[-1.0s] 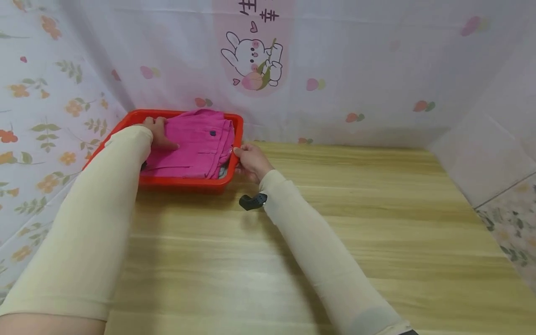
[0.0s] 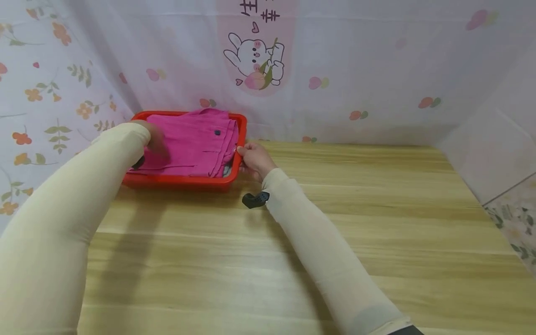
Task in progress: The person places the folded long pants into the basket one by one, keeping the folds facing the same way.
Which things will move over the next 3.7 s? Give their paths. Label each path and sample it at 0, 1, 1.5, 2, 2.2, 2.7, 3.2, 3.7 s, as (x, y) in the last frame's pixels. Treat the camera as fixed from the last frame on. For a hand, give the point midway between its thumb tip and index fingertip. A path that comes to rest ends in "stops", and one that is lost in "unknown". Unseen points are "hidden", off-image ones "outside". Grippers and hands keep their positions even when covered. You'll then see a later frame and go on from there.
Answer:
left hand: (171, 152) (226, 128) (226, 133) (227, 130) (227, 132) (223, 127) (227, 131) (229, 132)

